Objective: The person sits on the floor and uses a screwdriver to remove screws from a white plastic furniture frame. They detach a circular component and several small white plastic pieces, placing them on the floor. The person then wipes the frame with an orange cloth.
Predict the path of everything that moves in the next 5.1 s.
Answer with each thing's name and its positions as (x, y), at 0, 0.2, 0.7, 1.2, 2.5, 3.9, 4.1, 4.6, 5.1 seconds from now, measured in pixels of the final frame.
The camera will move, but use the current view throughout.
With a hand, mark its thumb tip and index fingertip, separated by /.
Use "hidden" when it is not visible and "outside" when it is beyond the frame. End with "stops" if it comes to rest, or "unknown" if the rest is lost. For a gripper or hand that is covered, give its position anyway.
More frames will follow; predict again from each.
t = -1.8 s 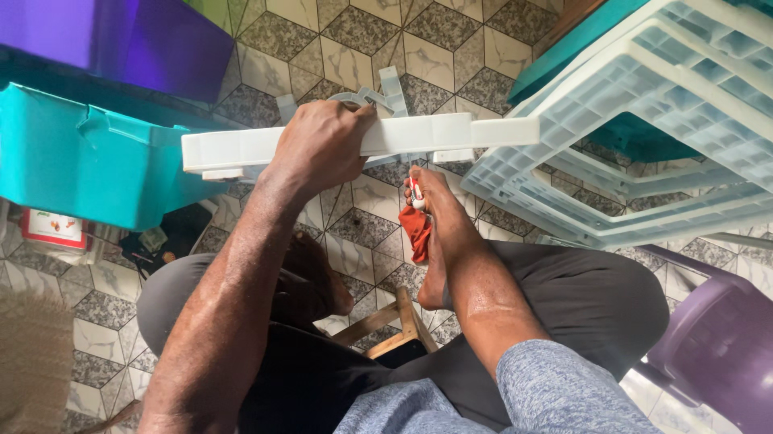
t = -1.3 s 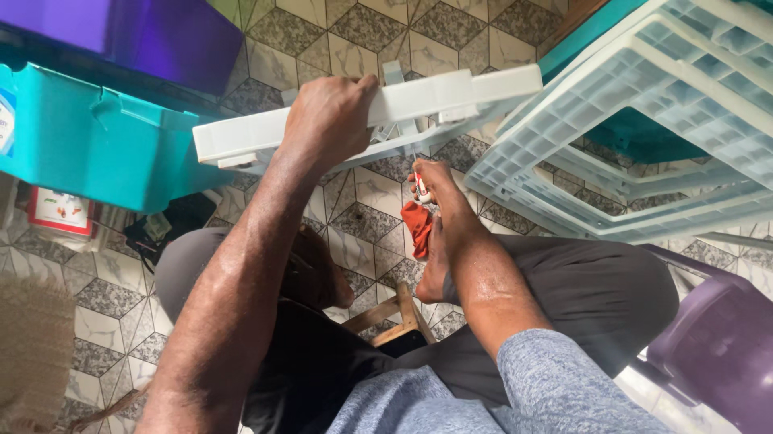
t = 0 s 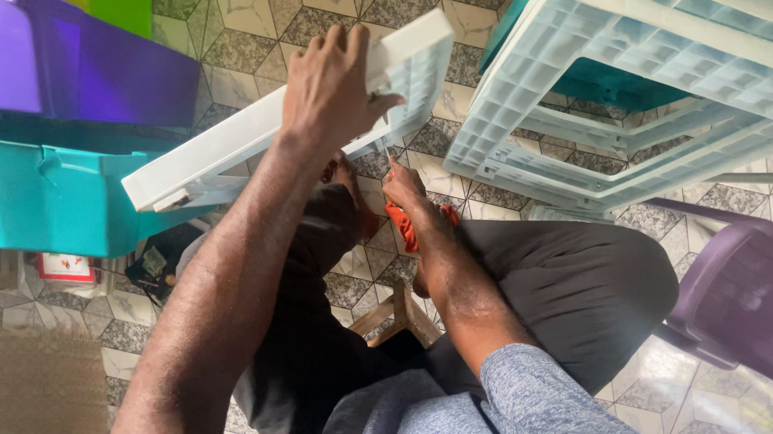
left hand: (395, 107)/(358, 36) (384, 89)/(346, 33) (375, 88)/(342, 33) (374, 87)/(342, 31) (398, 111)/(375, 57) (383, 84)/(352, 15) (369, 85)/(345, 11) (369, 86)/(345, 18) (373, 86)/(345, 28)
right hand: (389, 176)/(391, 156) (390, 176)/(392, 159) (394, 180)/(393, 164) (394, 181)/(395, 165) (390, 175)/(392, 172) (388, 173)/(391, 162) stops

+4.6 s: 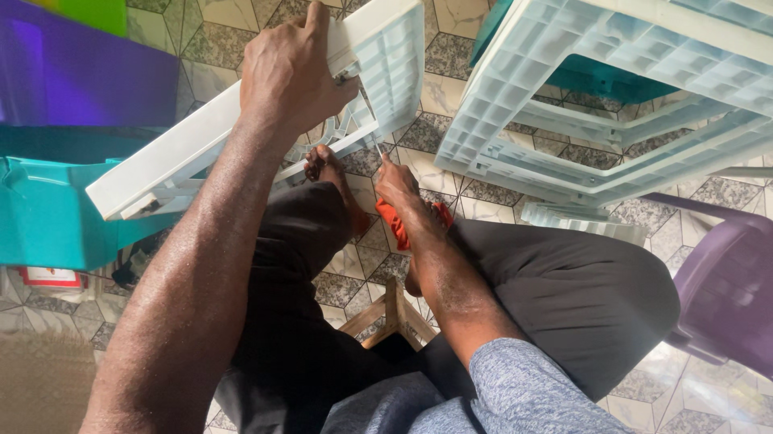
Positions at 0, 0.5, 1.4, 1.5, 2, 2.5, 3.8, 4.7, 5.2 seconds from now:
white plastic rectangular frame: (280, 124) (279, 124) (297, 140) (285, 146) (287, 139) (281, 135) (281, 120) (290, 123) (301, 113)
left hand: (347, 80)/(315, 9) (351, 79)/(317, 19) (383, 115)/(357, 52) (380, 120)/(350, 64) (379, 114)/(354, 63) (370, 102)/(337, 42) (346, 74)/outside (355, 100)/(332, 46) (373, 94)/(346, 42)
right hand: (381, 171)/(383, 152) (380, 171)/(385, 154) (383, 173)/(385, 170) (383, 173)/(386, 168) (374, 171)/(378, 152) (378, 166)/(384, 165) (378, 164)/(377, 153) (382, 163)/(379, 163) (384, 153)/(383, 161)

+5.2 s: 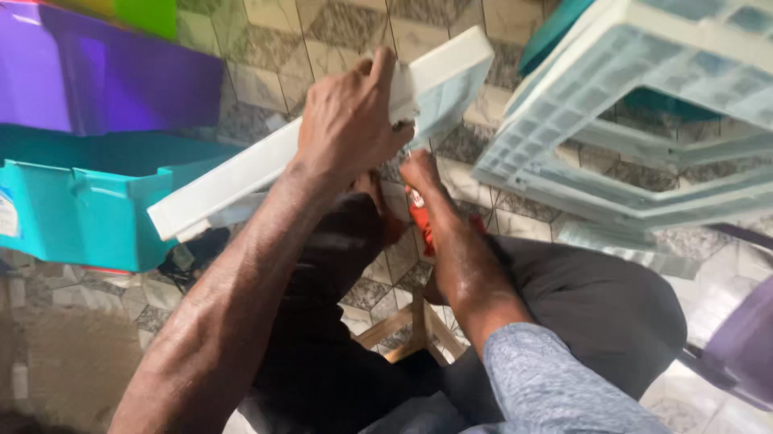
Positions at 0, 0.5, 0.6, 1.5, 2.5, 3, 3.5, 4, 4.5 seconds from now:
white plastic rectangular frame: (326, 145) (322, 142) (320, 146) (322, 140) (345, 152) (349, 149) (349, 142) stops
screwdriver with patterned handle: (411, 177) (408, 186) (406, 189) (402, 205) (381, 220) (364, 234) stops
left hand: (403, 129)/(379, 73) (407, 114)/(371, 59) (406, 113)/(371, 58) (255, 183)/(167, 120) (278, 200)/(244, 187) (289, 209)/(243, 188) (280, 217)/(242, 191) (279, 216)/(242, 191) (275, 221)/(238, 194)
right hand: (404, 165)/(401, 173) (405, 172)/(401, 181) (402, 176)/(399, 183) (399, 201)/(396, 203) (370, 210)/(370, 215) (353, 235)/(348, 227) (348, 223)/(349, 226) (334, 226)/(346, 230) (351, 220)/(348, 215)

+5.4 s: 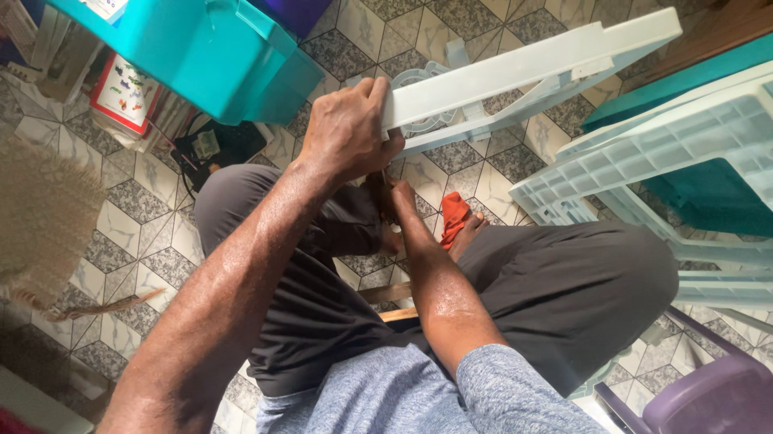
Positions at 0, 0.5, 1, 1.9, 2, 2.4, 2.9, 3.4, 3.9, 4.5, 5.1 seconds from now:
white plastic rectangular frame: (507, 82) (504, 81) (502, 76) (495, 87) (496, 85) (507, 86) (503, 100) (497, 68) (488, 79) (482, 95) (481, 112)
screwdriver with patterned handle: (390, 190) (394, 198) (397, 204) (393, 200) (393, 199) (389, 191) (394, 192) (400, 194) (405, 195) (429, 208) (453, 198)
left hand: (392, 133)/(376, 97) (396, 140)/(375, 107) (396, 134)/(376, 98) (393, 121)/(375, 86) (393, 121)/(374, 85) (383, 130)/(374, 100) (386, 132)/(375, 111) (386, 120)/(371, 96) (401, 115)/(387, 84) (416, 132)/(394, 93) (393, 137)/(370, 117)
right hand: (381, 181)/(378, 178) (360, 162)/(371, 176) (376, 172)/(383, 182) (385, 206)/(390, 186) (385, 203)/(390, 184) (381, 200)/(375, 187) (363, 182)/(361, 175) (365, 180)/(364, 170) (399, 203)/(399, 194) (425, 200)/(424, 200) (453, 188)/(445, 193)

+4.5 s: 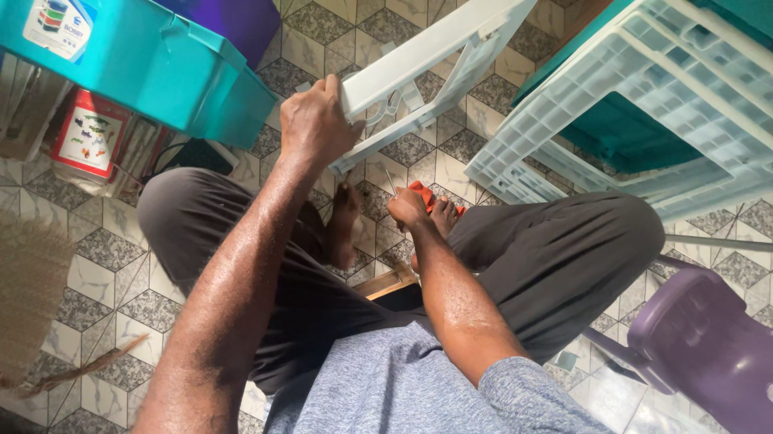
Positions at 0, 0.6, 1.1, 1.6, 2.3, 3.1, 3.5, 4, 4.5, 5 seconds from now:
white plastic rectangular frame: (411, 82) (413, 97) (359, 115) (356, 106) (329, 89) (334, 79) (332, 79) (329, 83) (340, 85) (357, 79)
screwdriver with patterned handle: (399, 205) (419, 192) (426, 186) (424, 192) (447, 126) (396, 99) (396, 102) (407, 90) (464, 80) (488, 109)
white plastic ring piece with two side bars: (374, 108) (374, 108) (374, 108) (374, 108) (374, 108) (365, 86) (366, 85) (376, 58) (434, 7) (485, 41)
left hand: (362, 127)/(335, 95) (342, 134)/(319, 121) (281, 148)/(252, 128) (333, 137)/(291, 92) (339, 95)/(324, 74) (327, 91)/(329, 72) (331, 92)/(329, 72) (342, 99)/(333, 71) (360, 93)/(343, 69) (371, 73)/(352, 49)
right hand: (393, 199)/(392, 200) (416, 183)/(411, 190) (422, 176)/(419, 184) (429, 169)/(423, 185) (433, 110)/(436, 111) (394, 112)/(387, 91) (396, 111)/(389, 92) (399, 95)/(399, 75) (442, 58)/(448, 54) (472, 88)/(474, 90)

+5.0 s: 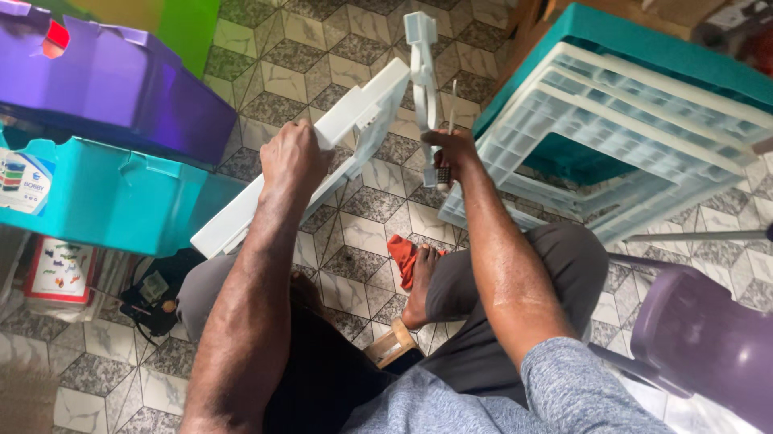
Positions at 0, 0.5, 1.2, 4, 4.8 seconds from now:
white plastic rectangular frame: (316, 163) (331, 154) (344, 151) (295, 152) (323, 173)
screwdriver with patterned handle: (446, 151) (447, 185) (487, 147) (529, 347) (541, 271)
white plastic ring piece with two side bars: (425, 96) (447, 111) (467, 57) (529, 305) hidden
left hand: (327, 155)/(306, 139) (338, 153)/(305, 129) (318, 157)/(295, 134) (237, 153)/(222, 147) (301, 191)/(278, 153)
right hand: (426, 137)/(429, 137) (433, 155)/(439, 158) (466, 119)/(472, 101) (527, 330)/(530, 334) (522, 259)/(516, 266)

